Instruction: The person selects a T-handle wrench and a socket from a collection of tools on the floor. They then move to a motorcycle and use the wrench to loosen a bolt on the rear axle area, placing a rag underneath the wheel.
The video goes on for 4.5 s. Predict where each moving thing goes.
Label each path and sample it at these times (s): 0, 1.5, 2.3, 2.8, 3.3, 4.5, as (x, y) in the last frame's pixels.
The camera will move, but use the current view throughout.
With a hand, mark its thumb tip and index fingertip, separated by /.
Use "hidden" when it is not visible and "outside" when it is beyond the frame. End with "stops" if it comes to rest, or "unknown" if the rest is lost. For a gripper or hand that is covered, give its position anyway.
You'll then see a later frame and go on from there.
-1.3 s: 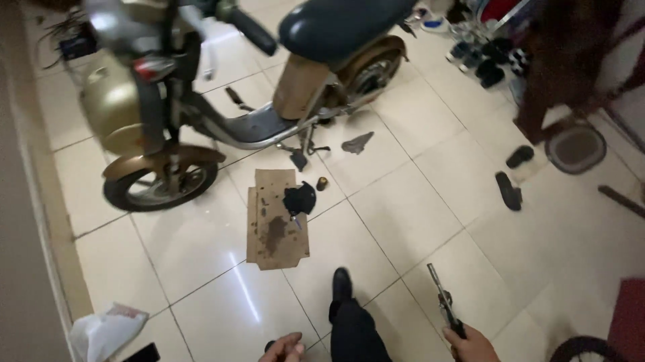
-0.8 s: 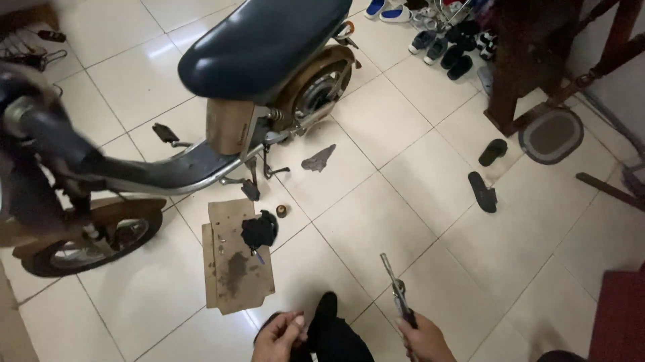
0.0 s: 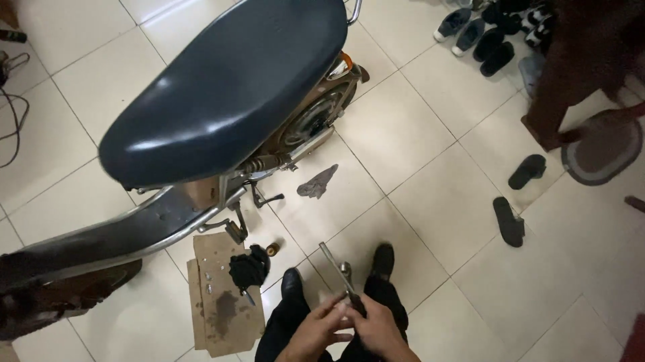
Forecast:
yellow T-handle wrench: (349, 288) (331, 204) (335, 182) (337, 180) (331, 184) (341, 199)
dark double-ended socket wrench: (354, 295) (303, 212) (303, 218) hidden hidden (303, 224)
pair of silver spanners: hidden (313, 221) (308, 234) (311, 229) stops
left hand: (344, 301)/(351, 291) (311, 212)/(311, 216) (305, 224)/(306, 229) (325, 170)/(326, 172) (321, 165)/(319, 171) (307, 205)/(300, 211)
right hand: (344, 306)/(343, 300) (327, 204)/(327, 206) (332, 184)/(332, 189) (335, 178)/(329, 185) (350, 188)/(337, 193) (350, 212)/(346, 204)

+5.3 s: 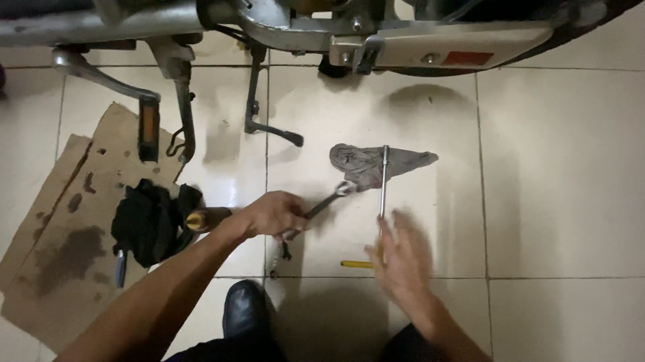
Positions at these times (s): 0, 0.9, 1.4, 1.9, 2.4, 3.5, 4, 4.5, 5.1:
dark double-ended socket wrench: (319, 208) (398, 197) (419, 181) (439, 205) (427, 239) (410, 227) hidden hidden (413, 233)
brown oil bottle with yellow nozzle: (209, 219) (209, 219) (209, 219) (209, 219) (209, 219) (209, 219) (183, 227) (116, 334) (122, 337)
left hand: (311, 227)/(306, 228) (379, 162)/(391, 156) (361, 165)/(372, 179) (397, 207)/(393, 199) (428, 213)/(429, 189) (213, 238)/(172, 219) (190, 238)/(155, 226) (122, 335)/(83, 338) (156, 274)/(139, 269)
right hand: (367, 246)/(380, 217) (400, 225)/(392, 206) (457, 210)/(463, 175) (468, 194)/(463, 164) (430, 207)/(433, 180) (413, 214)/(406, 202) unknown

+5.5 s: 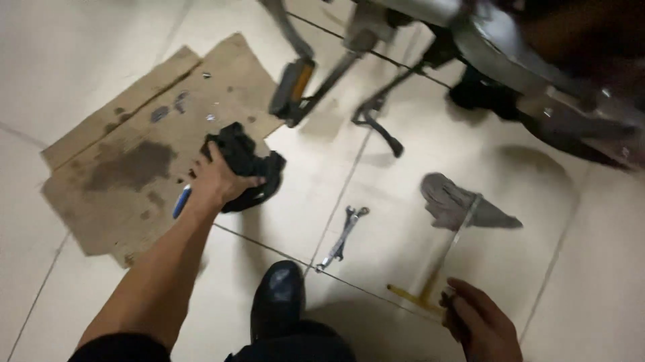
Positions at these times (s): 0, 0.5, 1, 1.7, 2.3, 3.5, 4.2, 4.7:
yellow T-handle wrench: (446, 253) (451, 253) (478, 276) (527, 315) stops
dark double-ended socket wrench: (456, 320) (460, 328) (494, 335) (533, 281) (476, 328) hidden (437, 314) (403, 236)
black cloth: (242, 166) (296, 209) (303, 221) (301, 229) (294, 232) (294, 232) (294, 232) (286, 217)
blue and white toothbrush: (182, 201) (219, 215) (223, 224) (215, 215) (217, 204) stops
stained cardboard sheet: (156, 151) (227, 161) (240, 168) stops
grey rag: (462, 205) (462, 205) (462, 205) (462, 205) (452, 271) (443, 267) (440, 282) (437, 296)
metal side kickstand: (322, 87) (322, 87) (322, 87) (322, 87) (322, 87) (390, 113) (429, 84) (429, 84)
left hand: (265, 181)/(210, 142) (296, 237)/(278, 178) (293, 248)/(286, 192) (266, 240)/(286, 197) (322, 149)/(300, 138) (431, 171)/(423, 164) (347, 266)/(342, 250) (291, 241)/(265, 193)
right hand: (455, 296)/(448, 284) (419, 291)/(437, 302) (454, 327)/(476, 322) (478, 253)/(487, 220) (445, 308)/(449, 299) (437, 303)/(432, 286) (421, 316)/(423, 293) (378, 229)/(389, 224)

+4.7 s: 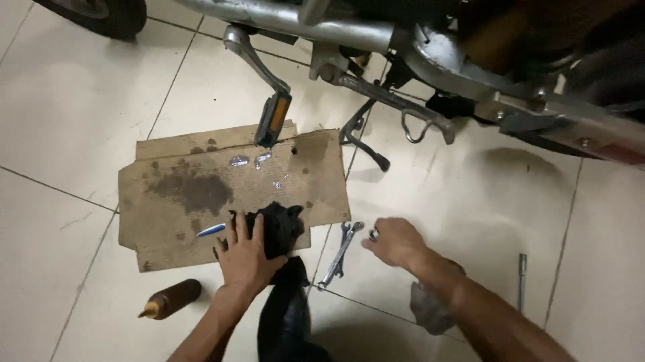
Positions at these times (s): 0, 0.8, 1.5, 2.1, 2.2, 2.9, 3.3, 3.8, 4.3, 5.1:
dark double-ended socket wrench: (393, 246) (367, 239) (475, 299) outside outside outside (600, 286) (610, 275) (583, 253) (608, 252)
black cloth: (274, 236) (267, 231) (347, 246) (364, 266) (359, 265) (347, 249) (370, 244) (449, 263) stops
blue and white toothbrush: (212, 230) (220, 226) (303, 219) (305, 230) (297, 228) (288, 208) (318, 206) stops
stained cardboard sheet: (232, 194) (237, 190) (346, 201) (476, 258) (489, 258) (501, 213) (494, 206) (532, 213) stops
left hand: (287, 261)/(260, 217) (283, 259)/(265, 217) (334, 269)/(332, 216) (347, 259)/(336, 237) (339, 256)/(329, 235) (336, 227)/(320, 211) (377, 248)/(360, 217) (614, 259)/(562, 230) (590, 228)/(577, 209) (596, 302)/(595, 260)
right hand: (367, 242)/(379, 236) (336, 216)/(339, 212) (451, 268)/(456, 263) (623, 331)/(626, 323) (638, 332)/(644, 327) (616, 275)/outside (577, 266)/(595, 273) (561, 246)/(580, 233) (562, 263)/(566, 242) (597, 252)/(592, 236)

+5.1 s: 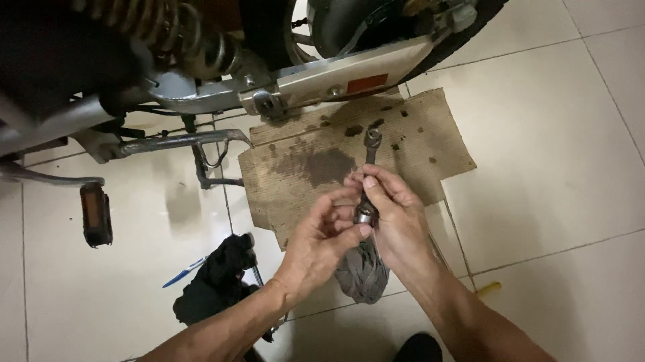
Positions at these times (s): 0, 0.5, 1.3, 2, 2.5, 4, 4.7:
dark double-ended socket wrench: (369, 179) (350, 206) (373, 182) (359, 181) (365, 159) (344, 123) (351, 120)
left hand: (368, 230)/(360, 193) (324, 177)/(337, 191) (320, 195)/(327, 185) (341, 159)/(344, 164) (337, 134)/(349, 139) (325, 95)/(330, 107) (341, 96)/(336, 114)
right hand: (369, 182)/(364, 169) (349, 205)/(346, 206) (387, 178)/(374, 177) (362, 202)/(377, 193) (354, 153)/(356, 140) (341, 113)/(349, 136) (356, 127)/(365, 145)

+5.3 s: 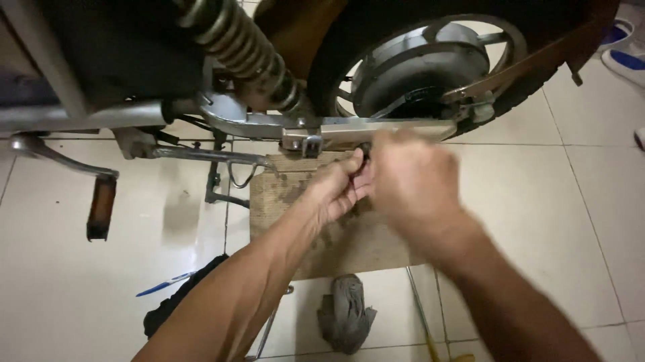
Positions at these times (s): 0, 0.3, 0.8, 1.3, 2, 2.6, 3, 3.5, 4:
dark double-ended socket wrench: (371, 153) (371, 183) (367, 179) (377, 196) (372, 199) (381, 250) (381, 248) hidden hidden
left hand: (364, 150)/(374, 160) (361, 155)/(363, 160) (356, 151)/(374, 158) (359, 152)/(383, 159) (367, 151)/(378, 160) (363, 149)/(377, 150) (357, 155)/(370, 158) (338, 162)/(332, 162) (312, 168)/(318, 166)
right hand: (372, 162)/(386, 159) (366, 203)/(378, 182) (371, 210)/(368, 201) (382, 204)/(368, 206) (370, 208)/(368, 209) (385, 256)/(382, 253) (393, 195)/(382, 203) (367, 145)/(359, 152) (365, 144)/(360, 151)

